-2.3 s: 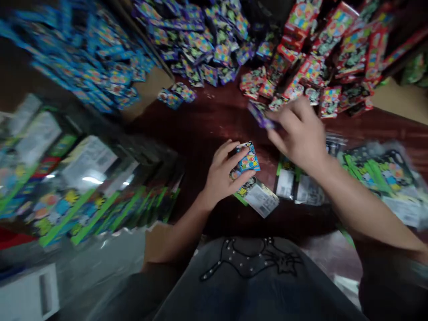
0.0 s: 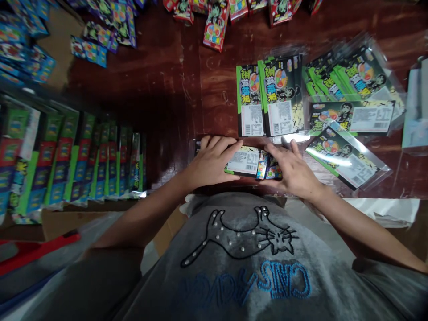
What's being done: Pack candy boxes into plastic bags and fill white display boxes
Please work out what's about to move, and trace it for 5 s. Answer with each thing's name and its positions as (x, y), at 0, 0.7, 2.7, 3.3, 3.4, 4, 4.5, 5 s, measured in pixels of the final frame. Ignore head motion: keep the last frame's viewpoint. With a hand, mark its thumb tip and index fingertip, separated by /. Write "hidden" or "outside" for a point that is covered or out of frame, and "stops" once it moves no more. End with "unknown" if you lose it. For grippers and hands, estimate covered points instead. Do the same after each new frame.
red candy box: hidden hidden (262, 111) (284, 159) (282, 163) (276, 166) (268, 169) (266, 171)
green candy box: hidden hidden (363, 59) (305, 164) (302, 164) (292, 166) (286, 172) (276, 175)
left hand: (240, 178)/(245, 144) (239, 177)/(247, 143) (262, 110)/(266, 92) (276, 172)/(294, 138) (275, 174)/(291, 143) (247, 175)/(255, 131) (229, 177)/(235, 148) (235, 181)/(240, 151)
right hand: (263, 186)/(270, 144) (274, 175)/(272, 157) (381, 70)/(383, 48) (293, 181)/(315, 135) (290, 177)/(302, 137) (284, 197)/(293, 158) (277, 185)/(267, 159) (266, 183)/(260, 167)

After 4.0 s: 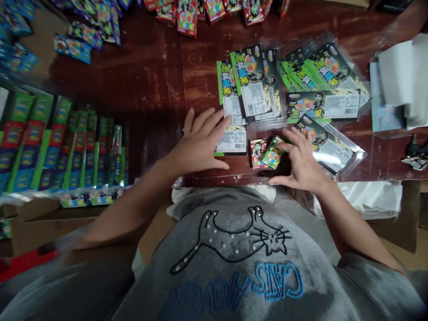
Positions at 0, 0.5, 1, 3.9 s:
red candy box: (258, 153) (251, 157) (249, 160) hidden
green candy box: (273, 152) (268, 159) (259, 163) hidden
clear plastic bag with printed card: (215, 141) (211, 152) (216, 158) hidden
left hand: (231, 165)/(235, 120) (214, 169)/(219, 139) (220, 173)/(224, 142) (198, 114)/(188, 80)
right hand: (267, 184)/(274, 145) (260, 173)/(249, 147) (250, 172)/(244, 156) (255, 94)/(267, 63)

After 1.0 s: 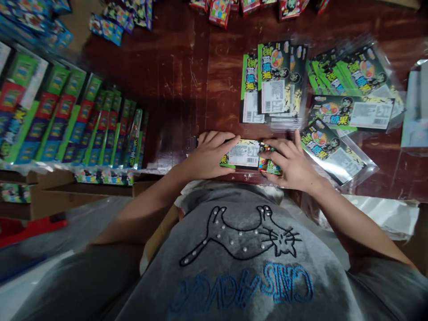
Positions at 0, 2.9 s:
left hand: (231, 168)/(239, 138) (219, 106)/(213, 70)
right hand: (262, 171)/(258, 155) (279, 92)/(295, 60)

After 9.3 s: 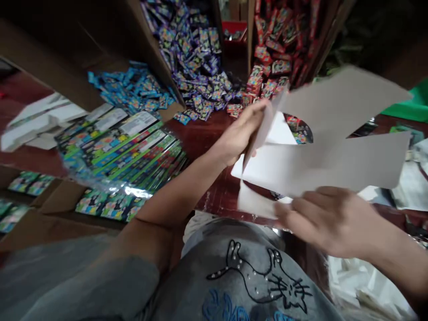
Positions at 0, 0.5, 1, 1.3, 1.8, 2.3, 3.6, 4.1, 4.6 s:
white display box: (314, 156) (259, 177) (259, 191) (256, 197) (256, 187) (229, 92) (215, 125) stops
white display box: hidden (309, 172) (309, 172) (309, 172) (309, 172) (292, 181) (341, 161) (272, 179) (280, 178)
left hand: (261, 111)/(261, 106) (240, 170)/(224, 153) (237, 175)/(238, 160) (235, 177)/(240, 167) (231, 180)/(235, 157) (228, 128)/(225, 107) (264, 92)/(282, 86) (250, 166)/(243, 150) (266, 165)/(261, 144)
right hand: (282, 216)/(283, 214) (244, 183)/(243, 180) (266, 179)/(280, 151) (255, 197)/(257, 182) unknown

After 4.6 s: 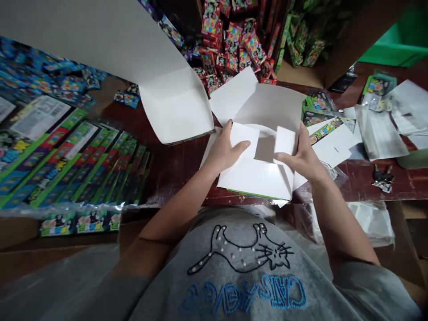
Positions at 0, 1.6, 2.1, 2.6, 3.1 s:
white display box: (262, 156) (340, 22) (312, 74) stops
white display box: (324, 138) (324, 138) (295, 154) (387, 124) (255, 159)
left hand: (246, 144)/(236, 119) (335, 86)/(362, 76) (290, 166)/(288, 150) (355, 111)/(347, 111) (209, 113)/(227, 130)

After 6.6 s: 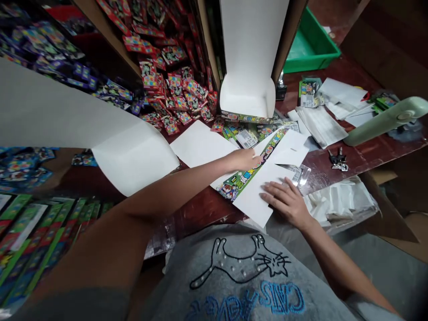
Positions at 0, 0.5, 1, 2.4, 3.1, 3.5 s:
white display box: (253, 168) (283, 155) (219, 201) (225, 190) (227, 206) (228, 207)
left hand: (265, 157)/(258, 161) (264, 129)/(262, 143) (190, 164)/(204, 168) (200, 173)/(202, 160) (199, 198)/(195, 177) (211, 204)/(201, 178)
right hand: (273, 201)/(260, 196) (292, 190)/(289, 183) (228, 213)/(234, 207) (227, 189)/(232, 174) (230, 194)/(234, 176) (239, 193)/(242, 167)

